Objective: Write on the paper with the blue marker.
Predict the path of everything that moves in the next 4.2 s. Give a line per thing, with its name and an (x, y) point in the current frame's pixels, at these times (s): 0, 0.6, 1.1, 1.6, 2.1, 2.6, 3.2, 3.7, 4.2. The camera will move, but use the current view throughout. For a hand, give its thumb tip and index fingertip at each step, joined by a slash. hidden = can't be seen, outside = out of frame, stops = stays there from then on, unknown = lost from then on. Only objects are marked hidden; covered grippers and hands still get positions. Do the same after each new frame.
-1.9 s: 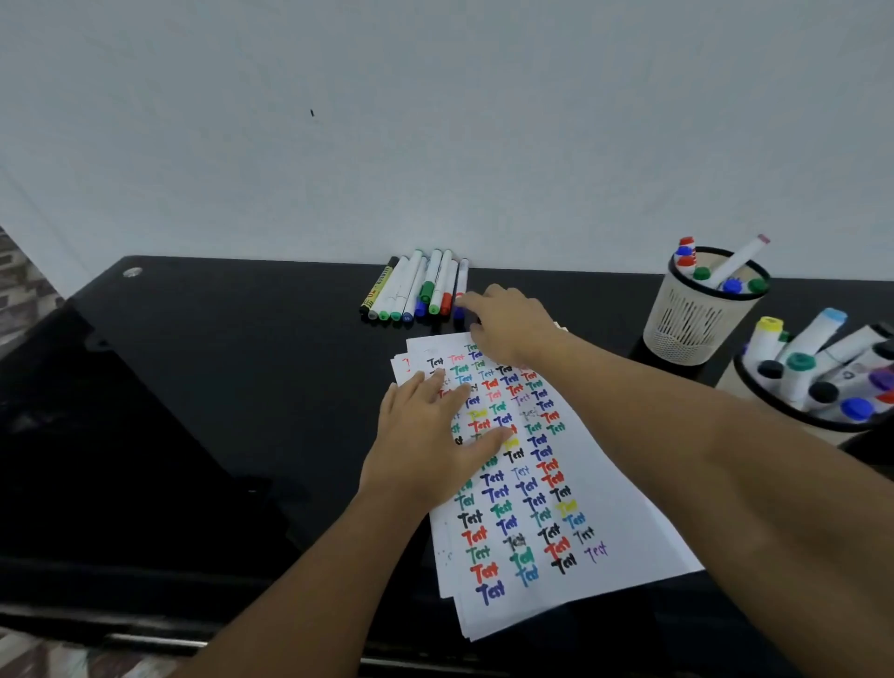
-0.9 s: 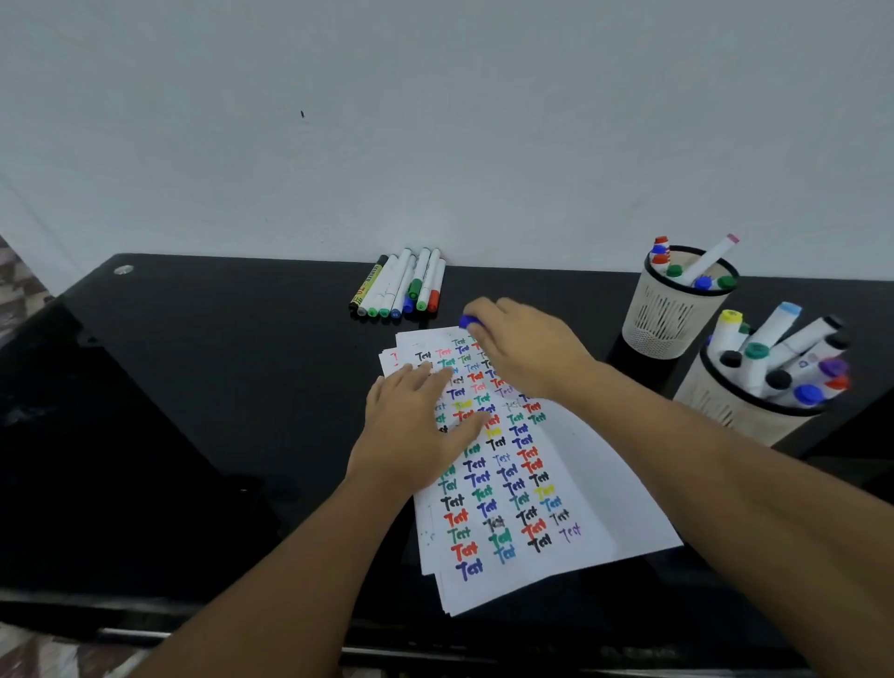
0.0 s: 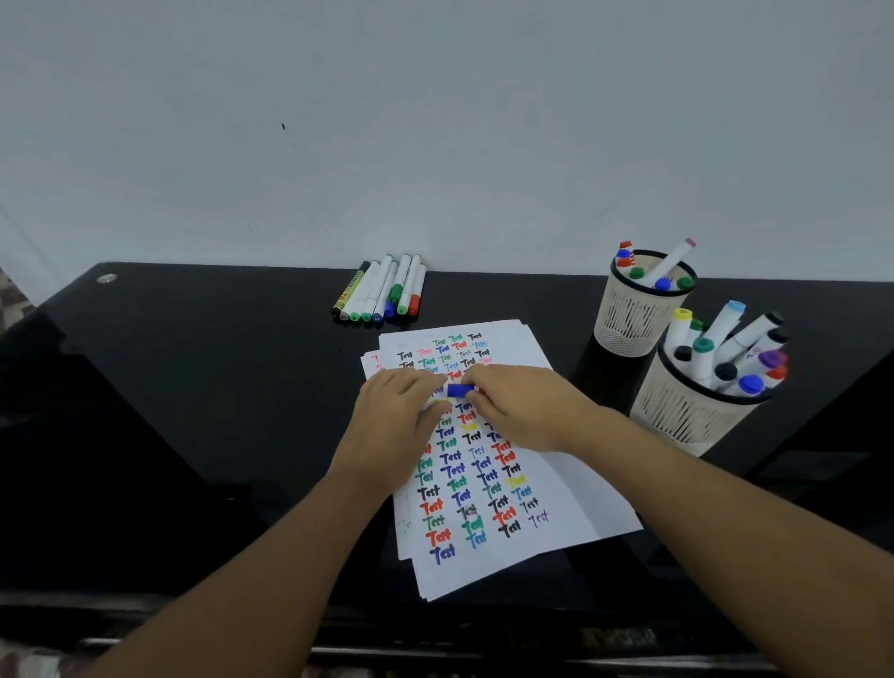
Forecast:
blue marker: (482, 391) (483, 389) (516, 411) (586, 397) (582, 408) (576, 408) (580, 407) stops
blue marker cap: (458, 390) (447, 390) (438, 387) stops
left hand: (443, 405)/(440, 377) (439, 402)/(438, 385) (467, 416)/(471, 383) (482, 433)/(459, 377) stops
right hand: (464, 390)/(466, 394) (467, 387)/(462, 358) (524, 404)/(498, 371) (539, 399)/(533, 409) (538, 408)/(537, 417) (531, 410)/(531, 423) (534, 410)/(534, 422) (538, 407)/(539, 421) (541, 406)/(541, 420)

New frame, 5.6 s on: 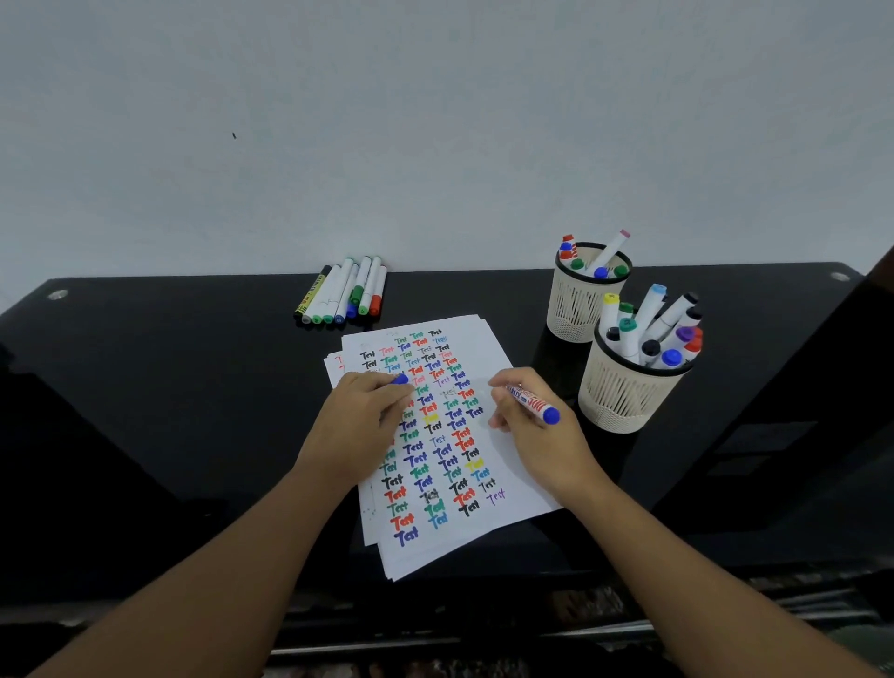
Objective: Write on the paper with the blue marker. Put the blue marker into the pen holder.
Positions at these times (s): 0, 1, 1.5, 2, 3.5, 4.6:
blue marker: (529, 401) (461, 378) (446, 383) (450, 392) (487, 268) (592, 247)
blue marker cap: (398, 380) (401, 378) (408, 385) (416, 392) (473, 316) hidden
left hand: (402, 400)/(410, 385) (389, 383)/(392, 359) (395, 390)/(402, 362) (405, 396)/(405, 349) (425, 407)/(404, 369) (423, 407)/(401, 371)
right hand: (501, 389)/(492, 387) (459, 381)/(448, 365) (446, 383)/(433, 367) (439, 397)/(424, 364) (469, 265)/(473, 300) (582, 244)/(597, 247)

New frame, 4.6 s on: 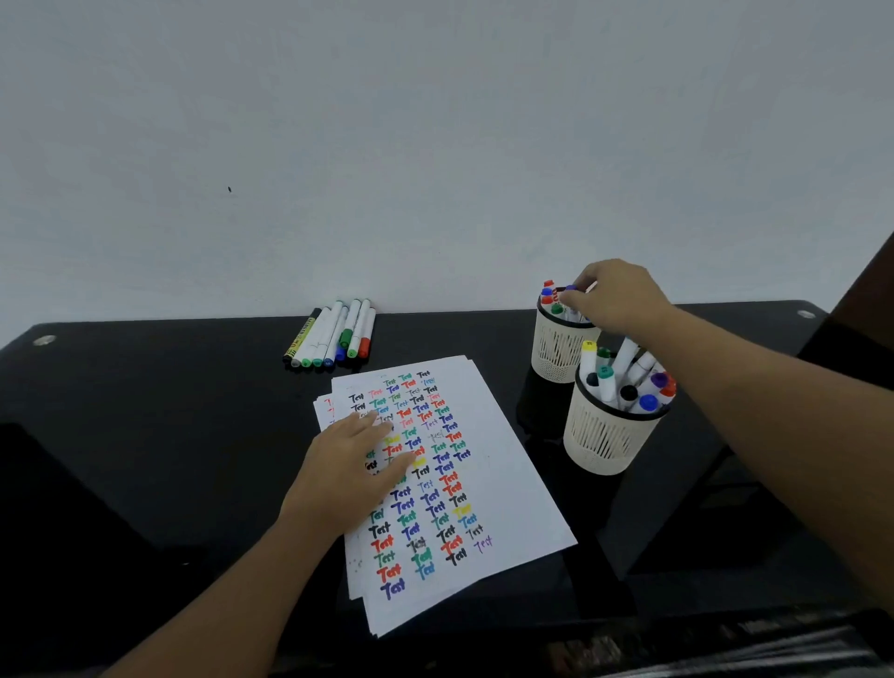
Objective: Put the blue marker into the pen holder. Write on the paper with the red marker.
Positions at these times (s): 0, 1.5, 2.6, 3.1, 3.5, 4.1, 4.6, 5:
red marker: (367, 333) (369, 330) (422, 403) (422, 432) (421, 435) (422, 438) (462, 413) (467, 440)
red marker cap: (363, 348) hidden (407, 399) (402, 431) (403, 435) (403, 437) (390, 429) (386, 427)
left hand: (411, 452)/(389, 415) (407, 443)/(376, 405) (399, 431)/(368, 394) (391, 439)/(391, 412) (396, 442)/(397, 422) (395, 442)/(395, 429) (389, 439)/(382, 419) (428, 472)/(424, 422)
right hand: (561, 291)/(576, 294) (387, 353)/(363, 346) (412, 403)/(413, 394) (404, 432)/(418, 429) (408, 436)/(406, 429) (402, 440)/(414, 436) (459, 398)/(439, 378) (467, 450)/(461, 422)

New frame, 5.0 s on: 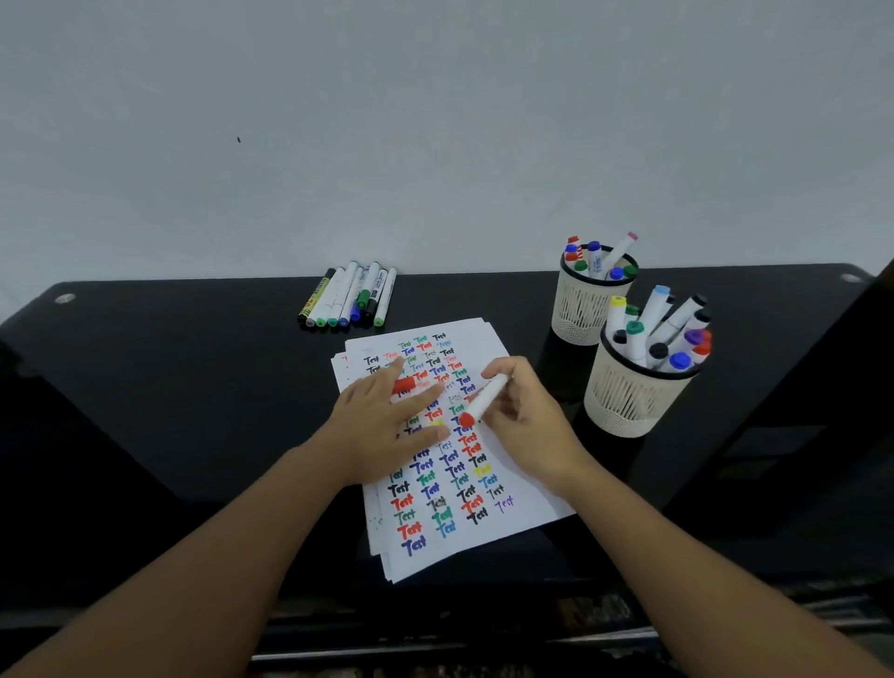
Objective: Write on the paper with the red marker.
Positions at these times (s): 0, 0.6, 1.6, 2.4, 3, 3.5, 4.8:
red marker: (485, 398) (532, 406) (526, 406) (531, 406) (531, 405) (533, 405) (532, 413)
left hand: (445, 430)/(441, 382) (450, 446)/(428, 380) (450, 444)/(423, 382) (450, 444)/(423, 383) (449, 444)/(422, 383) (448, 444)/(423, 383) (394, 403)/(382, 378)
right hand: (484, 409)/(479, 381) (494, 408)/(495, 411) (493, 409)/(491, 423) (497, 410)/(496, 420) (499, 410)/(496, 417) (501, 408)/(500, 415) (506, 403)/(496, 400)

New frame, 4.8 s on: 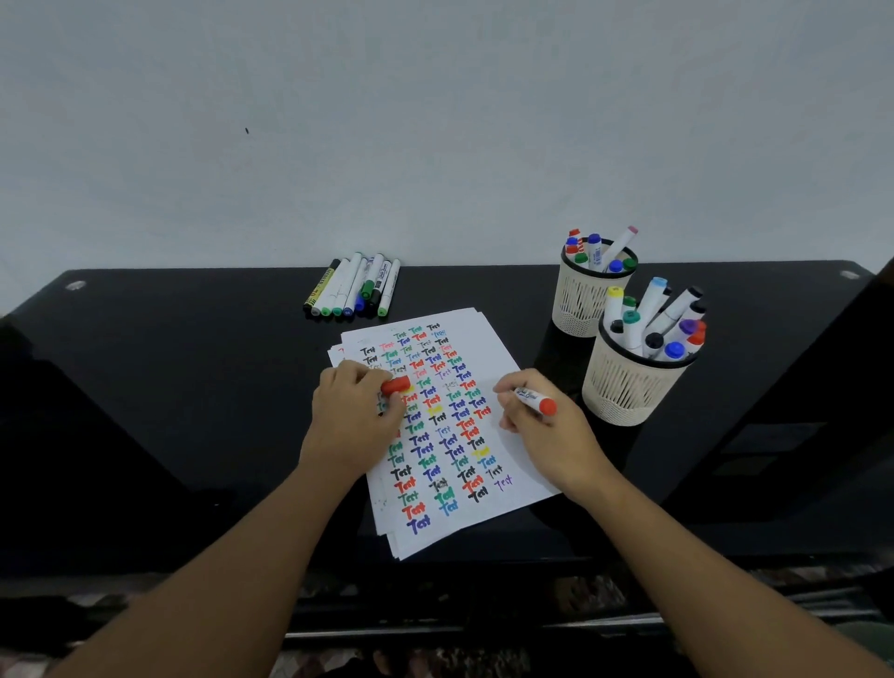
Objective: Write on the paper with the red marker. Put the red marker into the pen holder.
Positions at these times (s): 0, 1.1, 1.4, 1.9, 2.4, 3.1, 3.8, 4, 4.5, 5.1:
red marker: (531, 400) (448, 384) (451, 392) (464, 365) (472, 351) (499, 267) (631, 209) (632, 202) (611, 253) (609, 257)
red marker cap: (395, 384) (413, 384) (421, 391) (446, 353) (459, 330) (479, 301) (615, 250) (609, 243) hidden hidden
left hand: (396, 390)/(385, 366) (405, 391)/(408, 371) (411, 397)/(415, 373) (427, 400)/(402, 361) (428, 400)/(403, 364) (426, 401)/(404, 369) (428, 404)/(403, 369) (428, 403)/(403, 368) (428, 404)/(403, 371) (426, 397)/(392, 361)
right hand: (506, 390)/(496, 387) (459, 390)/(442, 372) (447, 390)/(436, 365) (455, 371)/(432, 331) (474, 361)/(444, 346) (481, 268)/(492, 267) (614, 210)/(631, 211) (616, 203)/(628, 206) (612, 232)/(612, 238) (436, 292)/(421, 279)

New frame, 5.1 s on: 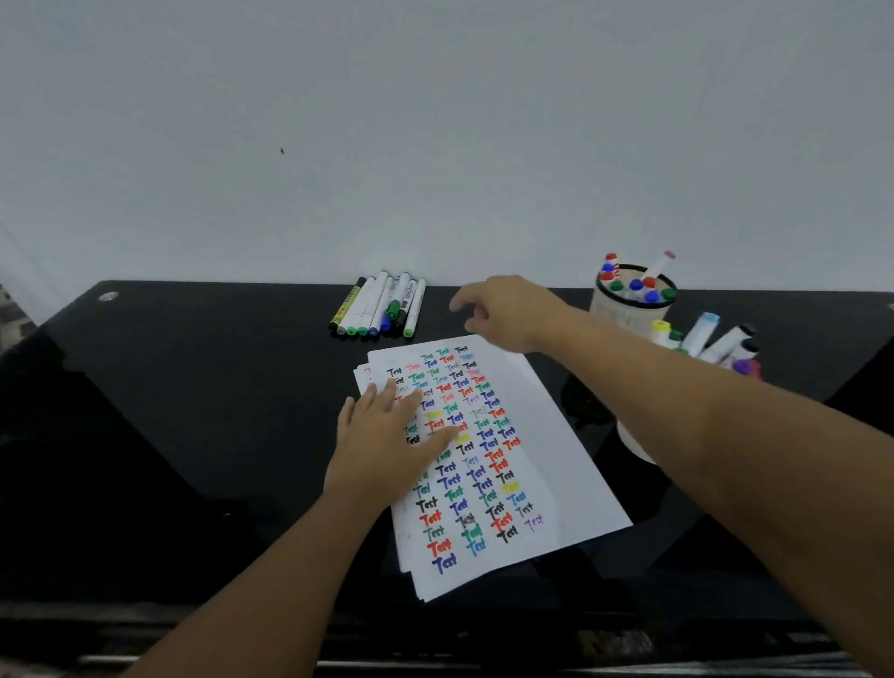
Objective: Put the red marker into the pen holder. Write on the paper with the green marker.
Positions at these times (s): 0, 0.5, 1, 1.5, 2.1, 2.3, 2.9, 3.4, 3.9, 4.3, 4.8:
green marker: (415, 308) (416, 303) (426, 314) (447, 345) (472, 413) (470, 417) (501, 389) (532, 427) (584, 446) (587, 439) (586, 437)
white and green marker cap: (409, 328) (415, 331) (420, 333) (433, 340) (449, 413) (445, 416) stops
left hand: (455, 426)/(419, 384) (454, 423)/(421, 383) (454, 422)/(422, 382) (445, 412)/(416, 376) (439, 423)/(436, 401) (441, 420)/(438, 405) (433, 421)/(428, 402) (477, 454)/(474, 402) (481, 462)/(463, 402) stops
right hand: (468, 317)/(452, 302) (441, 337)/(403, 326) (437, 331)/(412, 320) (440, 340)/(438, 335) (460, 412)/(455, 400) (455, 415)/(445, 403) (500, 397)/(479, 362) (520, 421)/(525, 410) (532, 442)/(534, 439) (538, 437)/(538, 449) (535, 439)/(534, 447)

